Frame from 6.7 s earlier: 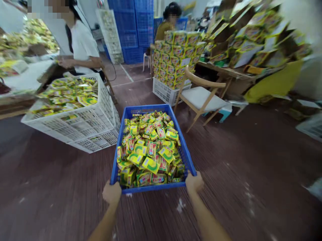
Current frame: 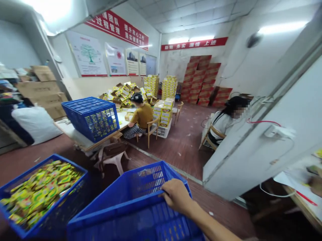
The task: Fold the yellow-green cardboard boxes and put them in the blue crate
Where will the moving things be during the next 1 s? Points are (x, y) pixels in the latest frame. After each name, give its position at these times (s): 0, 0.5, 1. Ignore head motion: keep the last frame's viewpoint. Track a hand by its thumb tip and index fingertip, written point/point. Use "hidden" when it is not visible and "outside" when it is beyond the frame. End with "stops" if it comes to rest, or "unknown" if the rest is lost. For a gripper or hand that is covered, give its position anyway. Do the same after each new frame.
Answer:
blue plastic crate: (138, 208) (172, 139) (185, 117)
right hand: (162, 195)/(165, 197) (189, 138)/(188, 138) (195, 112)/(195, 113)

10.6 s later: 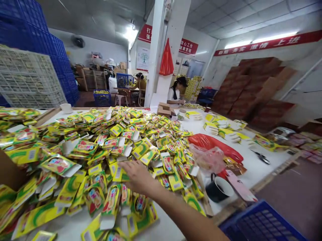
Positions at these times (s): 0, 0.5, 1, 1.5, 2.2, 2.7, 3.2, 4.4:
blue plastic crate: (259, 226) (259, 226) (259, 226) (259, 226) outside outside outside outside
right hand: (124, 182)/(119, 165) outside outside outside outside outside outside outside

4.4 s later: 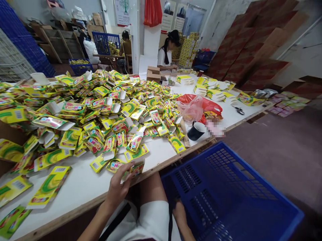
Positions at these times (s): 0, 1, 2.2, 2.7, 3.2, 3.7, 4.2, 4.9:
blue plastic crate: (226, 194) (199, 182) stops
yellow-green cardboard box: (135, 170) (136, 162) (151, 163) (179, 208) stops
yellow-green cardboard box: (116, 166) (116, 166) (116, 166) (117, 171) (120, 171) (118, 174) (121, 179) (119, 173)
left hand: (131, 174)/(132, 165) (135, 161)/(139, 157) (126, 166)/(130, 156) (116, 178)/(117, 164) (112, 169)/(108, 163) (111, 172)/(110, 165) (112, 184)/(116, 175) (113, 165)/(115, 163)
right hand: (174, 201)/(172, 198) (144, 158)/(141, 159) (161, 159)/(157, 157) (142, 171)/(138, 170) (125, 168)/(123, 161) (122, 164)/(121, 159) (126, 176)/(118, 174) (118, 161)/(117, 161)

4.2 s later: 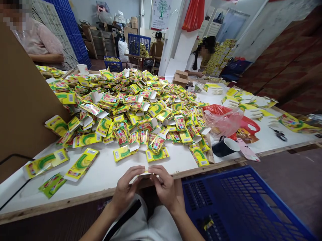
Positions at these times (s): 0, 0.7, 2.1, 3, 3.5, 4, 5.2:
yellow-green cardboard box: (146, 175) (144, 169) (195, 198) stops
yellow-green cardboard box: (134, 141) (134, 141) (154, 165) (149, 169) (148, 171) (148, 173) (198, 217)
yellow-green cardboard box: (125, 153) (125, 153) (125, 153) (125, 153) (125, 153) (125, 153) (137, 170)
left hand: (139, 178)/(144, 171) (142, 161)/(143, 158) (150, 179)/(146, 161) (146, 163)/(149, 157) (147, 164)/(149, 162) (148, 164)/(151, 163) (136, 162)/(137, 156)
right hand: (153, 174)/(148, 171) (147, 158)/(146, 157) (154, 174)/(154, 161) (155, 161)/(153, 158) (152, 163)/(149, 161) (150, 162)/(149, 161) (144, 159)/(142, 155)

